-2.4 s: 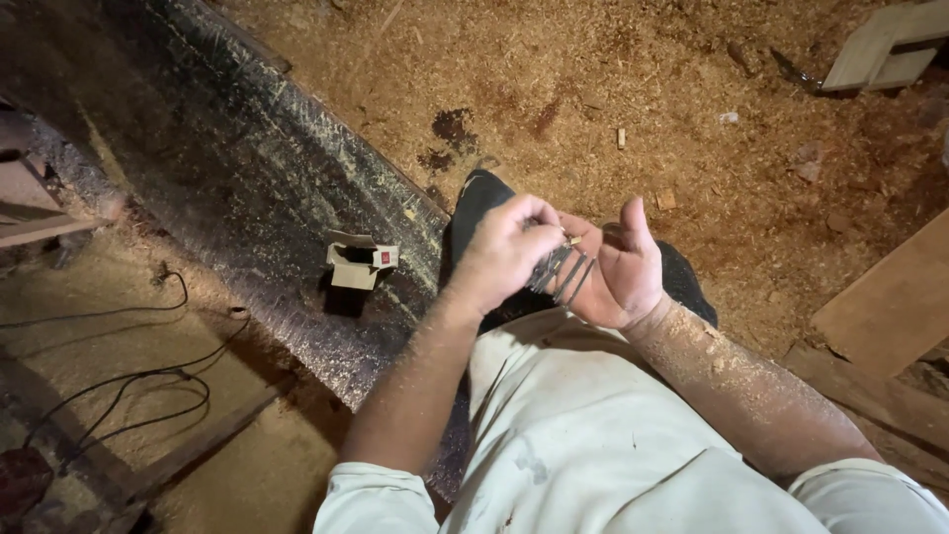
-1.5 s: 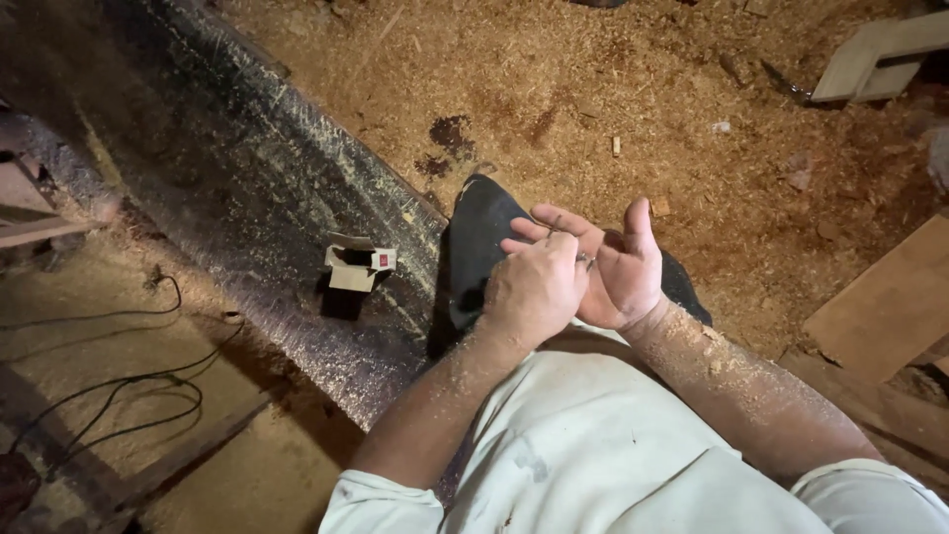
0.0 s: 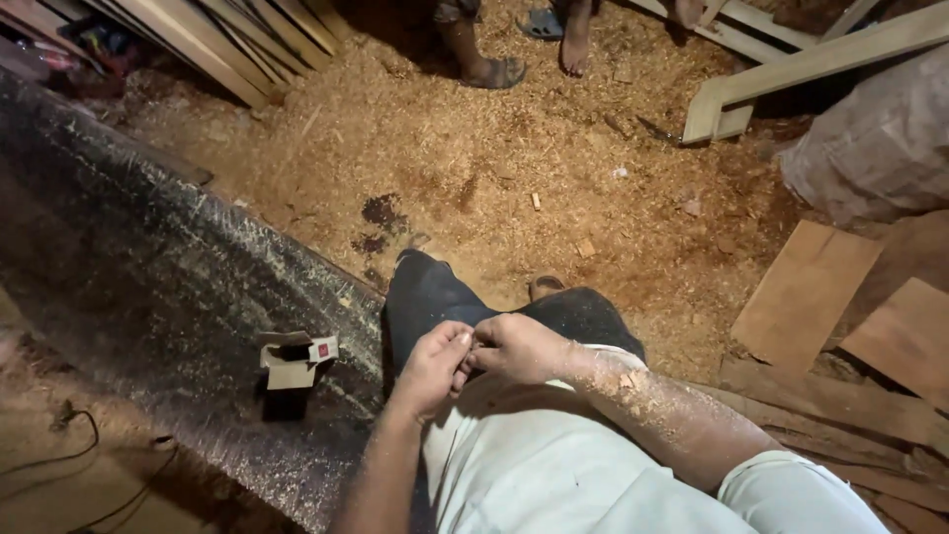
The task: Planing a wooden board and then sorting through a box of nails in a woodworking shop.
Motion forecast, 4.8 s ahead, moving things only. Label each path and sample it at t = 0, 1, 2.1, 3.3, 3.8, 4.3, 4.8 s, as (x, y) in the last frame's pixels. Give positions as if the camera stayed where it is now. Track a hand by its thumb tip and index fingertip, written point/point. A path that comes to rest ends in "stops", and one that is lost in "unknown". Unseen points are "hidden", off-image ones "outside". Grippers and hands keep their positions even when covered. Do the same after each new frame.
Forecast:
bunch of metal nails: (470, 350) (511, 295) (507, 295) (494, 296) (486, 318) (493, 302) (483, 326)
left hand: (466, 336)/(475, 338) (475, 329)/(475, 324) (496, 331)/(496, 324) (500, 299)/(492, 303) (426, 320)/(422, 303) (504, 310)/(491, 308) (478, 309)/(476, 311)
right hand: (469, 357)/(483, 358) (584, 234)/(493, 250) (586, 242)/(498, 253) (558, 255)/(463, 270) (569, 252)/(469, 263) (566, 253)/(458, 267) (550, 262)/(460, 283)

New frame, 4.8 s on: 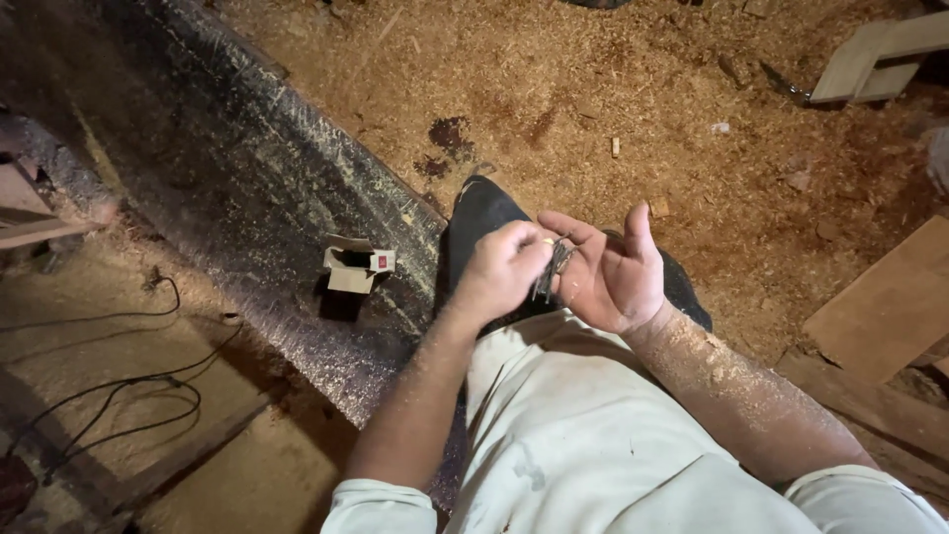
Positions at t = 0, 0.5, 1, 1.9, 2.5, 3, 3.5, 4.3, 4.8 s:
bunch of metal nails: (553, 266) (550, 263) (565, 248) (556, 274) (554, 255) (557, 249) (556, 258) (529, 288) (572, 249)
left hand: (551, 247)/(547, 249) (530, 238)/(534, 221) (558, 285)/(551, 280) (469, 226)/(486, 254) (558, 291)/(549, 273) (533, 265)/(533, 259) (528, 258)/(535, 253) (521, 250)/(538, 271) (530, 258)/(531, 254)
right hand: (646, 208)/(538, 216) (643, 199)/(539, 211) (662, 199)/(564, 197) (591, 217)/(535, 242) (671, 202)/(542, 201) (670, 198)/(550, 198) (643, 203)/(549, 208) (522, 298)/(534, 294) (665, 192)/(566, 200)

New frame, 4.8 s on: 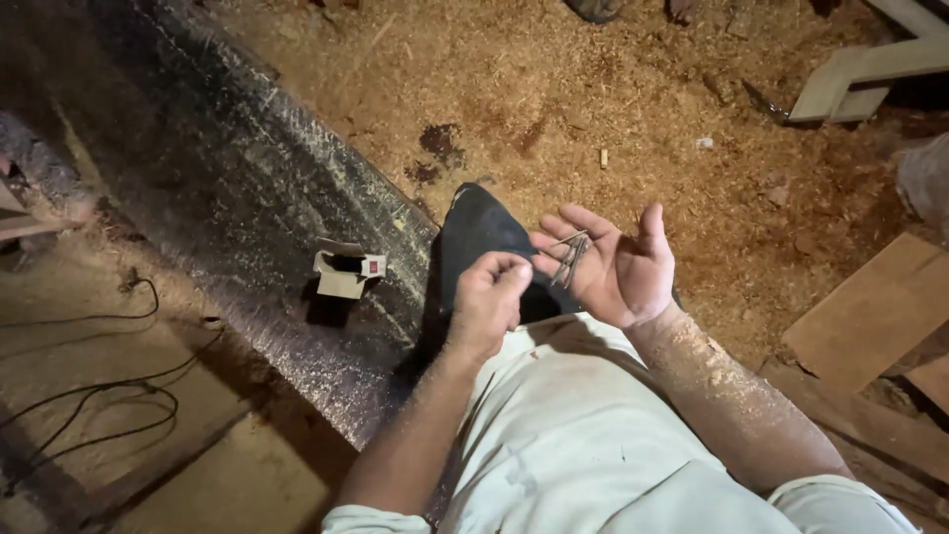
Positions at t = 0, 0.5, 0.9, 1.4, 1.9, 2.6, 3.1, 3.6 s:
bunch of metal nails: (569, 258) (561, 254) (561, 259) (549, 269) (551, 274) (550, 283) (560, 266) (563, 262)
left hand: (526, 266)/(526, 261) (569, 268)/(556, 265) (554, 260)/(554, 256) (547, 269)/(549, 273) (534, 271)/(536, 266) (542, 247)/(529, 252) (481, 272)/(483, 250) (556, 283)/(552, 274)
right hand: (662, 204)/(565, 209) (629, 221)/(550, 218) (612, 219)/(546, 225) (571, 240)/(553, 247) (617, 217)/(541, 229) (603, 227)/(524, 246) (627, 214)/(551, 219) (623, 217)/(553, 223)

